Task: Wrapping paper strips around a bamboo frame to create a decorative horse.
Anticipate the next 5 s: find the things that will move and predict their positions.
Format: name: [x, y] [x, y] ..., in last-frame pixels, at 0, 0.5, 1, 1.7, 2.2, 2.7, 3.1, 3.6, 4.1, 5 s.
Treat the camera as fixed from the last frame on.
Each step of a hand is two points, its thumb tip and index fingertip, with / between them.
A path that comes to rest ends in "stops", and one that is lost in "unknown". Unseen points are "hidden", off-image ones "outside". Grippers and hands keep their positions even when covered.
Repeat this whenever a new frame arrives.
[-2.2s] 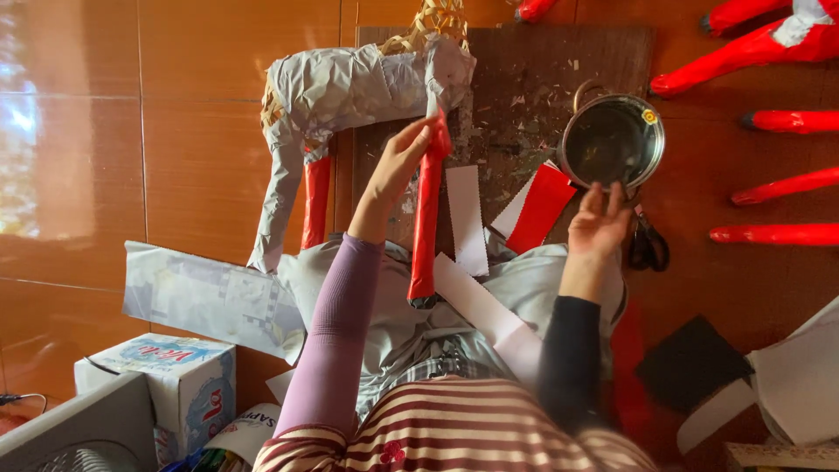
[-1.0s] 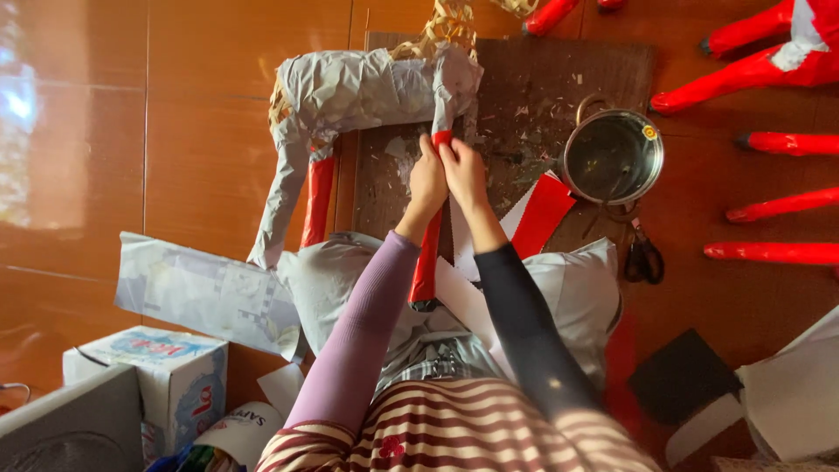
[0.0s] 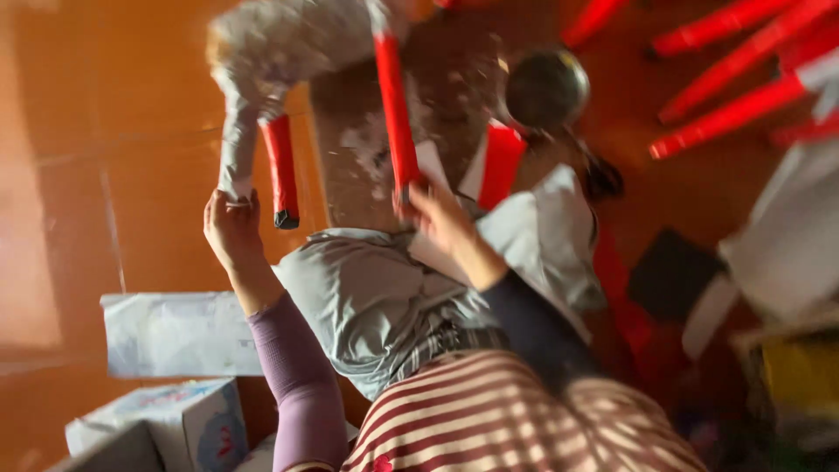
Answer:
paper-wrapped bamboo horse: [299, 39] [332, 37] [344, 152] stops
black paper square: [673, 274] [673, 274] [664, 249] [671, 222] [490, 217] [451, 218] [468, 238] [449, 220] [447, 220] [445, 200]
rounded black paper sheet: hidden hidden hidden hidden [485, 260] [724, 212] [644, 241] hidden hidden [637, 242]
white paper square: [292, 388] [292, 388] [292, 388] [292, 388] [292, 388] [292, 388] [292, 388] [292, 388] [285, 419] [400, 261]
left hand: [214, 196]/[224, 188] [329, 210]/[332, 200] [452, 288]/[459, 293] [464, 271]/[474, 258] [470, 239]/[480, 243] [432, 243]/[435, 239] [442, 246]/[444, 232] [424, 248]/[420, 219] [305, 385]/[292, 393] [399, 249]/[394, 234]
right hand: [415, 187]/[408, 169] [575, 198]/[579, 192] [623, 257]/[642, 257] [647, 239]/[659, 234] [471, 264]/[478, 240] [724, 250]/[733, 246] [671, 256]/[660, 250] [498, 223]/[470, 232] [435, 250]/[426, 234] [441, 257]/[433, 245]

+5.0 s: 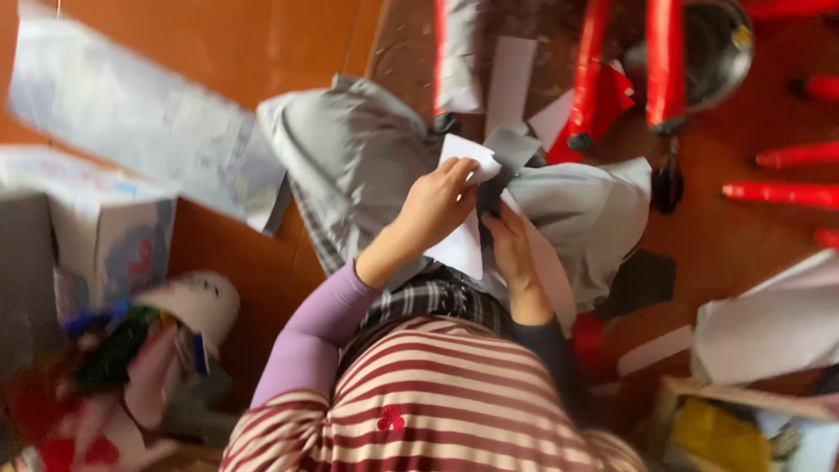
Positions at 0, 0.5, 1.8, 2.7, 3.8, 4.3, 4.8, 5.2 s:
paper-wrapped bamboo horse: [459, 46] [459, 46] [459, 46] [459, 46] outside outside outside outside
black paper square: [507, 155] [568, 175] [414, 162] [433, 119] [457, 102] [464, 126] [478, 118] [466, 111]
white paper square: [461, 203] [506, 198] [456, 141] [421, 74] [420, 74] hidden hidden hidden
left hand: [469, 190]/[473, 171] [460, 176]/[460, 164] [424, 123]/[441, 125] [402, 84]/[447, 89] [446, 87]/[459, 85] [460, 83]/[469, 74] [470, 86]/[470, 63] [470, 87]/[470, 70]
right hand: [487, 215]/[480, 197] [521, 217]/[519, 199] [488, 152]/[500, 118] [472, 119]/[472, 112] [465, 93]/[472, 86] [463, 94]/[468, 90] [537, 93]/[529, 85] [480, 93]/[497, 73]

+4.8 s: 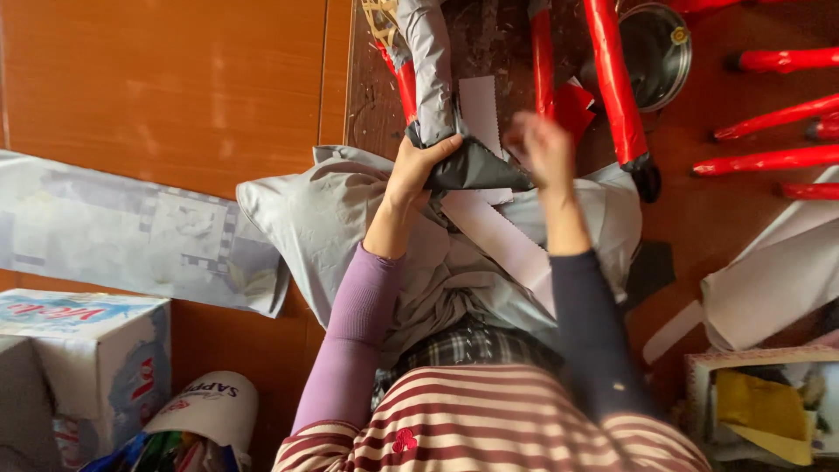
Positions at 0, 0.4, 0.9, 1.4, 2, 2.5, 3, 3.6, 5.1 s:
paper-wrapped bamboo horse: [429, 50] [428, 50] [428, 45] [428, 54] [434, 44] [435, 48] [477, 141] stops
black paper square: [469, 164] [455, 160] [440, 170] [445, 156] [443, 150] [446, 154] [438, 143] [447, 153] [462, 236]
left hand: [457, 139]/[449, 117] [456, 139]/[450, 122] [433, 128]/[450, 121] [462, 145]/[460, 139] [458, 133]/[458, 122] [447, 124]/[453, 111] [398, 111]/[420, 101] [397, 135]/[400, 129] [437, 258]/[437, 229]
right hand: [515, 129]/[506, 123] [466, 142]/[474, 119] [423, 100]/[458, 47] [446, 55]/[447, 9] [527, 111]/[518, 86] [499, 102]/[480, 88] [456, 147]/[474, 107] [463, 159]/[501, 113] [504, 340]/[495, 314]

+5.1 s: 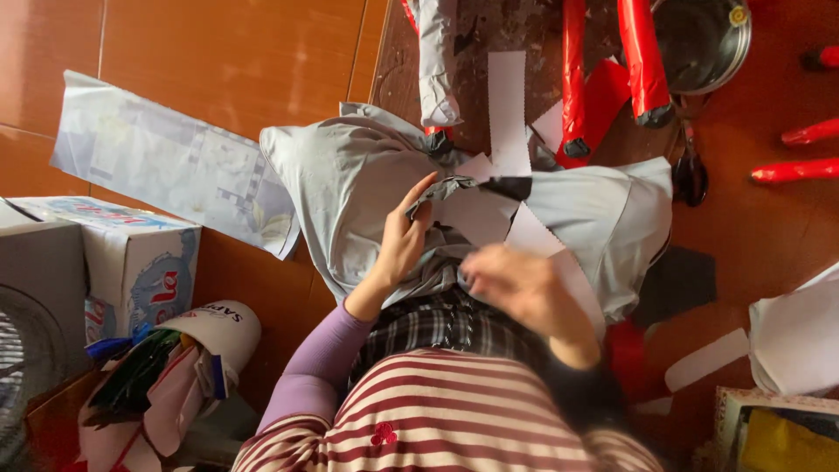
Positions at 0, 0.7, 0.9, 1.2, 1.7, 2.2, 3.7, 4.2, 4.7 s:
black paper square: [459, 187] [460, 169] [492, 146] [513, 170] [505, 153] [512, 164] [455, 167] [432, 161] [429, 153]
white paper square: [459, 210] [471, 228] [469, 232] [460, 214] [464, 217] [474, 215] [460, 116] [451, 112] [430, 98]
left hand: [429, 205]/[435, 176] [441, 203]/[406, 145] [440, 201]/[413, 144] [436, 190]/[443, 179] [446, 188]/[450, 183] [453, 198]/[457, 187] [446, 175]/[474, 172] [414, 116]/[431, 115] [408, 106]/[430, 105]
right hand: [471, 289]/[466, 261] [508, 194]/[512, 189] [509, 194]/[513, 197] [504, 208]/[507, 195] [501, 211]/[499, 186] [500, 203]/[507, 202] [486, 135]/[487, 123] [478, 131]/[478, 124] [468, 160]/[461, 127]

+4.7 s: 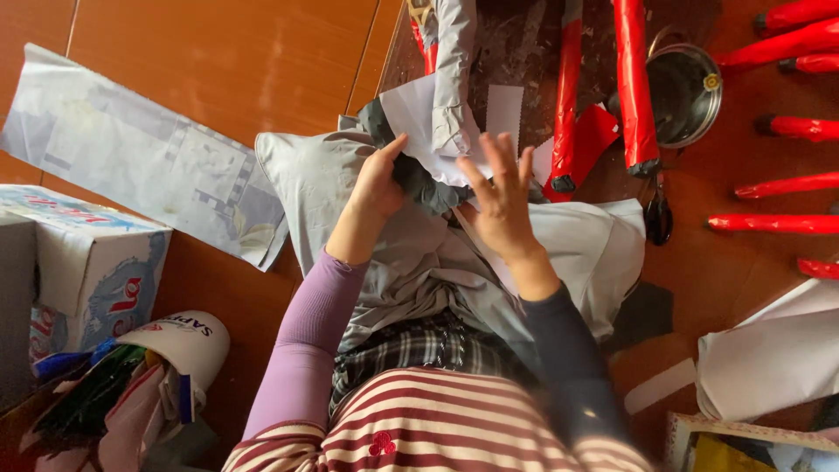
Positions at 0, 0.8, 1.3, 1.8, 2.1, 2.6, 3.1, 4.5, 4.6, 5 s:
black paper square: [422, 181] [447, 132] [453, 138] [447, 131] [448, 134] [444, 134] [451, 127] [457, 119] stops
white paper square: [426, 128] [413, 109] [426, 105] [416, 105] [417, 108] [420, 99] hidden hidden [452, 139] hidden
left hand: [405, 134]/[425, 135] [430, 142]/[441, 132] [432, 119]/[459, 121] [428, 143]/[446, 127] [444, 164]/[455, 145] [451, 160]/[452, 138] [435, 128]/[445, 119] [452, 138]/[460, 98] [464, 155]/[462, 101] [472, 135]/[468, 111]
right hand: [463, 193]/[462, 163] [464, 132]/[474, 128] [463, 132]/[474, 119] [473, 125]/[481, 109] [478, 134]/[484, 129] [471, 150]/[479, 146] [487, 130]/[496, 139] [472, 113]/[477, 107] [470, 114]/[477, 110] [466, 118]/[474, 111]

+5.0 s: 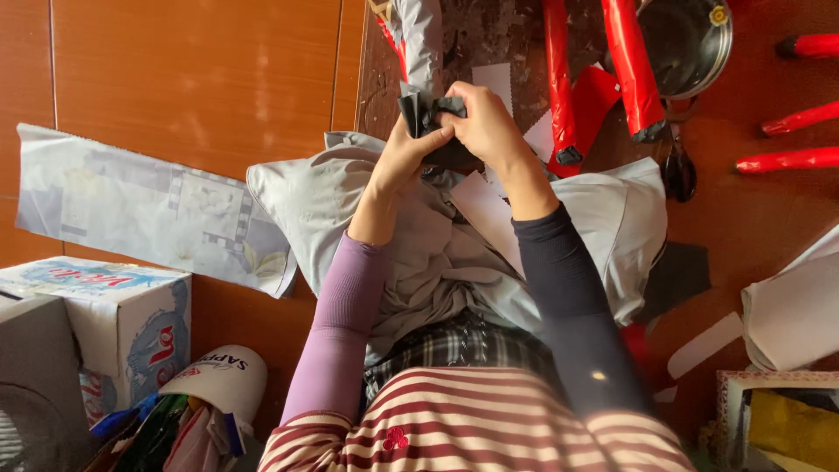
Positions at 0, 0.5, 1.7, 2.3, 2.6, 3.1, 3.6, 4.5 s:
paper-wrapped bamboo horse: [421, 34] [417, 30] [422, 28] [422, 26] [428, 25] [419, 37] outside outside
black paper square: [433, 118] [447, 124] [425, 120] [421, 119] [428, 133] [416, 109] [402, 117] [410, 118]
long red paper strip with white back: [492, 226] [492, 226] [492, 226] [492, 226] [492, 226] [516, 233] [607, 203] [650, 27]
left hand: [448, 132]/[441, 107] [444, 128]/[443, 106] [445, 118]/[450, 115] [436, 119]/[441, 111] [438, 128]/[445, 128] [435, 108]/[436, 114] [420, 121]/[422, 116] [425, 113]/[421, 115]
right hand: [439, 115]/[447, 107] [466, 166]/[462, 134] [449, 136]/[442, 88] [440, 131]/[454, 80] [434, 114]/[459, 65] [493, 213]/[507, 187] [604, 141]/[605, 120] [629, 32]/[620, 15]

